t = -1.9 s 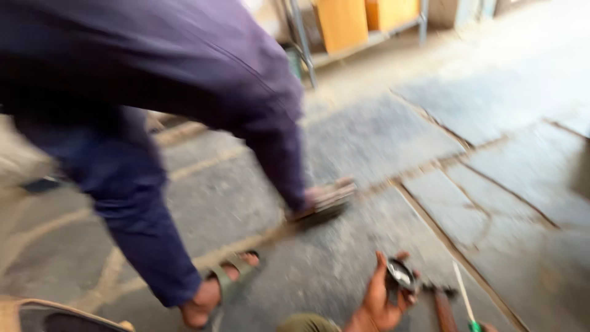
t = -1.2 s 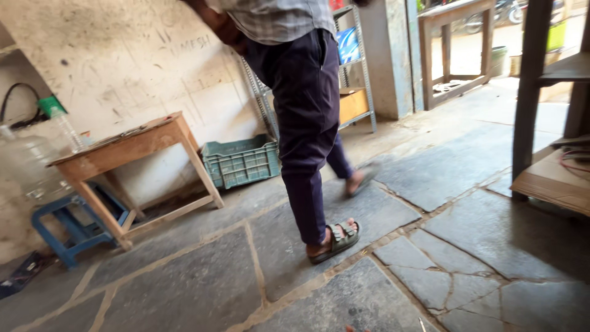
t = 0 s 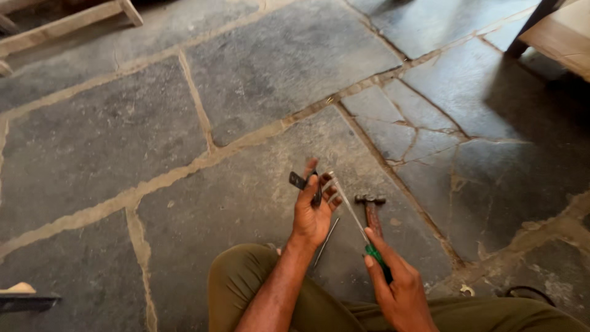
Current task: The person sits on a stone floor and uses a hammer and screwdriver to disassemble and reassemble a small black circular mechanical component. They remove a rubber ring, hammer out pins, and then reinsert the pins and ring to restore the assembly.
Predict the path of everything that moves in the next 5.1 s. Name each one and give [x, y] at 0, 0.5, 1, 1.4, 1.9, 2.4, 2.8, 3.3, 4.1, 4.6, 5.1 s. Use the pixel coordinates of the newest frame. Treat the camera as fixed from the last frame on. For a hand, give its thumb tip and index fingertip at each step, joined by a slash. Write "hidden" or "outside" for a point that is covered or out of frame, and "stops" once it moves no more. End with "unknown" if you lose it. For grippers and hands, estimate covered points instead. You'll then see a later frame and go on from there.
black circular component with bracket: [313, 188] [302, 188] [306, 192] [303, 196] [302, 198] [319, 205] [317, 200] [309, 196] [328, 202] [339, 214] [319, 203]
green-handled screwdriver: [364, 236] [339, 250] [339, 255] [328, 252] [326, 250] [343, 235] [398, 236] [345, 248] [356, 245] [382, 254] [349, 248]
left hand: [310, 180]/[315, 161] [286, 175]/[299, 167] [290, 174]/[307, 174] [285, 179]/[302, 177] [282, 184]/[299, 181] [300, 190]/[318, 185] [298, 183]/[317, 181] [288, 179]/[309, 174] [317, 181]/[338, 186] [335, 192]/[358, 202] [296, 182]/[327, 185]
right hand: [370, 254]/[371, 226] [350, 277]/[346, 245] [347, 280]/[344, 249] [337, 283]/[335, 252] [336, 285]/[334, 254] [346, 259]/[351, 233] [393, 242]/[396, 233] [352, 267]/[352, 242] [366, 272]/[363, 246] [403, 275]/[389, 253] [359, 270]/[356, 244]

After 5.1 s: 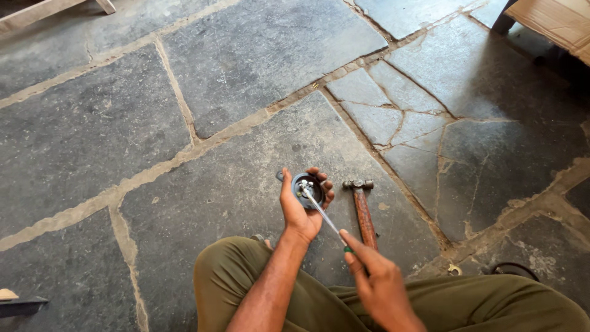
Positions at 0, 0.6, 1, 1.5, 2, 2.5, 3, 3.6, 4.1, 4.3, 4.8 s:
black circular component with bracket: [308, 191] [316, 191] [320, 193] [324, 196] [330, 200] [340, 224] [343, 213] [340, 205] stops
green-handled screwdriver: [338, 233] [308, 239] [309, 227] [326, 231] [370, 239] [406, 214] [372, 209] stops
ball-peen hammer with wooden handle: [366, 227] [366, 227] [366, 227] [366, 227] [366, 227] [366, 227] [367, 230] [367, 224] [352, 232] [357, 223] [356, 227]
left hand: [284, 171]/[314, 172] [298, 177]/[318, 174] [293, 176]/[324, 176] [307, 173]/[323, 181] [316, 174]/[335, 187] [337, 236]/[339, 229] [342, 219]/[332, 210] [336, 213]/[327, 203] stops
right hand: [348, 255]/[345, 229] [334, 257]/[337, 230] [337, 259]/[334, 230] [345, 251]/[344, 223] [373, 245]/[364, 224] [397, 219]/[408, 213] [359, 224]/[375, 208] [376, 228]/[381, 199] [364, 232]/[369, 201] [367, 227]/[377, 194] [366, 231]/[376, 201]

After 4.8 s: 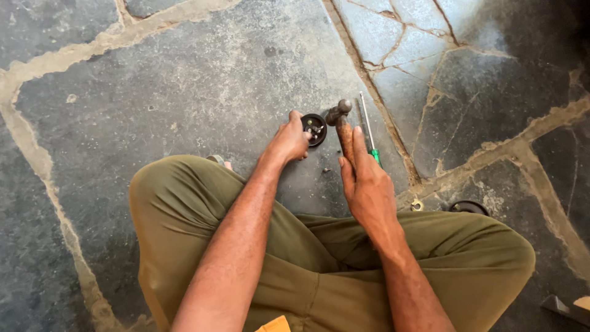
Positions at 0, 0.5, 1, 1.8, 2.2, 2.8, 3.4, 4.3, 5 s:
black circular component with bracket: [313, 130] [312, 129] [311, 131] [306, 126] [305, 126] [305, 126] [314, 142] stops
ball-peen hammer with wooden handle: [350, 157] [348, 153] [342, 149] [348, 148] [349, 149] [342, 156] [372, 154] [389, 156] [389, 155]
thin metal punch rod: hidden hidden hidden hidden hidden hidden [286, 125] [283, 125] [306, 111]
left hand: [308, 138]/[296, 123] [302, 135]/[301, 120] [298, 131]/[301, 122] [297, 126]/[294, 119] [296, 127]/[293, 117] [295, 126]/[292, 118] [307, 139]/[301, 133] [280, 142]/[276, 135] [314, 123]/[306, 114]
right hand: [342, 161]/[359, 128] [344, 154]/[353, 118] [337, 158]/[342, 123] [342, 151]/[350, 116] [341, 152]/[349, 118] [336, 158]/[339, 126] [363, 144]/[371, 120] [370, 152]/[392, 130] [355, 146]/[371, 129]

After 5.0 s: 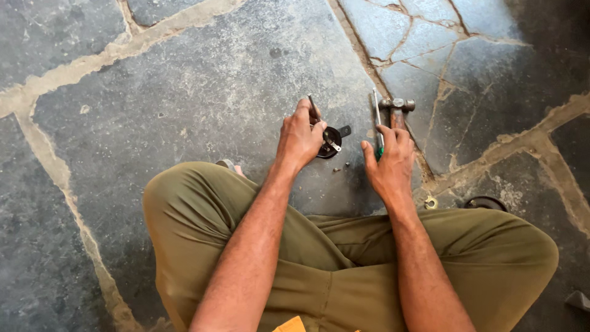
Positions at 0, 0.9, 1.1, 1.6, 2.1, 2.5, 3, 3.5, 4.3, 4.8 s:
black circular component with bracket: [327, 143] [329, 145] [336, 150] [335, 146] [341, 148] [341, 140] [336, 144] [340, 147] [339, 145] [344, 142]
thin metal punch rod: [315, 112] [317, 120] [315, 117] [321, 114] [315, 108] [314, 106] [323, 105] [328, 118] [318, 118] [333, 120]
left hand: [324, 123]/[315, 114] [323, 124]/[318, 120] [323, 121]/[316, 118] [329, 122]/[324, 118] [324, 113]/[320, 109] [325, 111]/[321, 108] [333, 109]/[330, 106] [334, 125]/[332, 121] [328, 126]/[319, 124] [340, 127]/[331, 126]
right hand: [366, 144]/[382, 126] [343, 154]/[344, 147] [349, 145]/[351, 143] [340, 150]/[344, 147] [341, 162]/[349, 141] [347, 155]/[348, 139] [342, 162]/[344, 138] [340, 163]/[345, 145] [333, 162]/[343, 157] [336, 161]/[347, 156]

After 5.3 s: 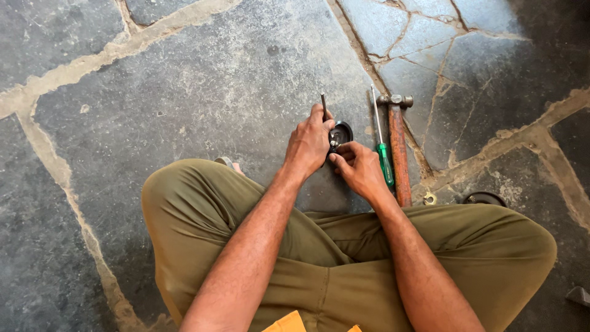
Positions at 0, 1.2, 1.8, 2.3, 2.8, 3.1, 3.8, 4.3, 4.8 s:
ball-peen hammer with wooden handle: [398, 148] [383, 155] [409, 139] [415, 158] [389, 168] [374, 161] [362, 156] [383, 154] [399, 164]
thin metal punch rod: [325, 114] [315, 113] [315, 109] [337, 123] [334, 130] [336, 129] [338, 132] [343, 134] [347, 137]
left hand: [330, 120]/[326, 118] [321, 120]/[316, 115] [322, 115]/[314, 114] [340, 131]/[330, 126] [340, 137]/[330, 128] [341, 136]/[330, 130] [344, 139]/[337, 132] [347, 142]/[338, 135] [351, 146]/[342, 136]
right hand: [333, 156]/[338, 151] [359, 154]/[395, 134] [400, 123]/[403, 127] [400, 152]/[423, 115] [373, 164]/[395, 117] [357, 155]/[374, 105] [350, 159]/[358, 108] [365, 160]/[379, 107] [377, 167]/[394, 114]

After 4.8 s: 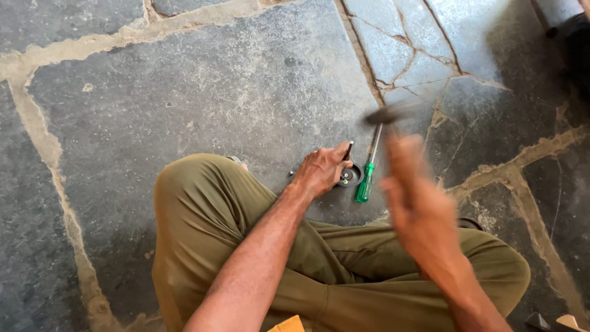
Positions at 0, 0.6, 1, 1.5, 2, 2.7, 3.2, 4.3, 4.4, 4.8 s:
black circular component with bracket: [350, 175] [350, 175] [353, 157] [355, 156] [352, 158] [331, 154] [338, 159] [368, 159] [368, 158] [370, 163]
ball-peen hammer with wooden handle: [408, 184] [381, 170] [368, 171] [359, 171] [357, 173] [376, 168] [372, 170] [383, 151] stops
thin metal punch rod: [348, 154] [344, 149] [345, 143] [304, 121] [307, 126] [298, 123] [309, 135] [345, 142] stops
left hand: [351, 163]/[344, 153] [347, 158]/[342, 151] [346, 145]/[340, 135] [314, 122]/[309, 121] [317, 130]/[310, 127] [298, 138]/[293, 127] [318, 151]/[305, 143] [336, 157]/[338, 147] stops
right hand: [385, 185]/[406, 139] [364, 163]/[382, 160] [347, 169]/[365, 165] [335, 165]/[352, 161] [335, 161]/[347, 158] [362, 159]/[382, 149] [354, 164]/[375, 151] [344, 158]/[354, 147] [346, 158]/[354, 147] [349, 160]/[362, 145]

